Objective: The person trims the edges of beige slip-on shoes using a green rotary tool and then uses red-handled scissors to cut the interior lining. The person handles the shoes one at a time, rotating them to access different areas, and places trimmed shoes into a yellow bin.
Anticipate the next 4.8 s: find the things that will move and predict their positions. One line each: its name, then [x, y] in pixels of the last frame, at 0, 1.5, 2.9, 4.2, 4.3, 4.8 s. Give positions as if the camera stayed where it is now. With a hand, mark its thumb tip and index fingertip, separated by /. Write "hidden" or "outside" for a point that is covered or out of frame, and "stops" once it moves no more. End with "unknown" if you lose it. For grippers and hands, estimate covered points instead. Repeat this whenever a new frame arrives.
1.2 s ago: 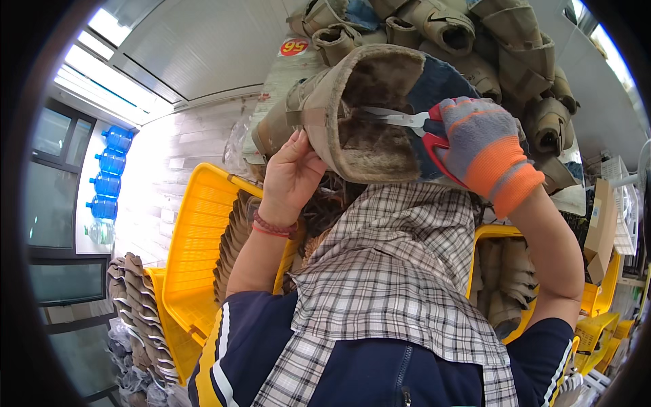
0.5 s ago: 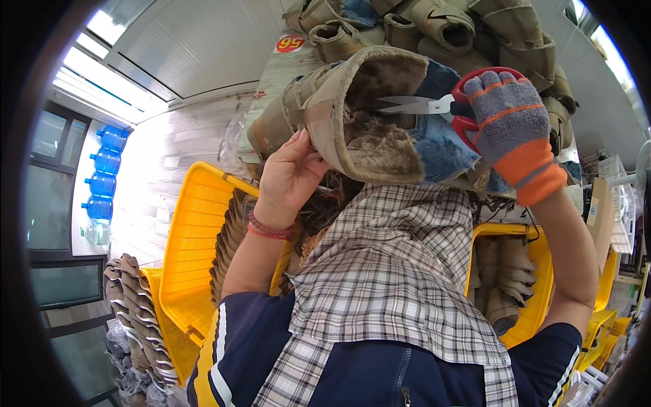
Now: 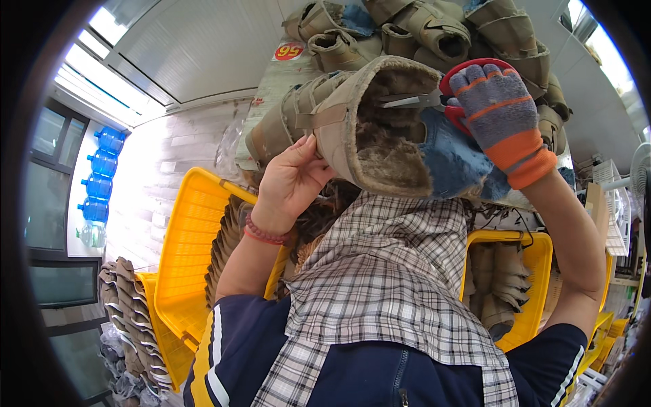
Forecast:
red-handled scissors: [437, 98] [508, 178] [427, 140] [539, 203] [544, 239] [540, 161]
beige fur-lined shoe upper with blue heel: [384, 128] [501, 179] hidden [510, 160] stops
beige fur-lined shoe upper with blue heel: [338, 50] [344, 42] hidden [474, 186] [511, 221] [516, 179]
left hand: [305, 137]/[329, 126] [390, 45]/[385, 41] unknown
right hand: [456, 104]/[460, 82] [494, 179]/[496, 170] [445, 154]/[457, 130] [496, 222]/[516, 192] [501, 232]/[524, 211] [512, 162]/[518, 155]

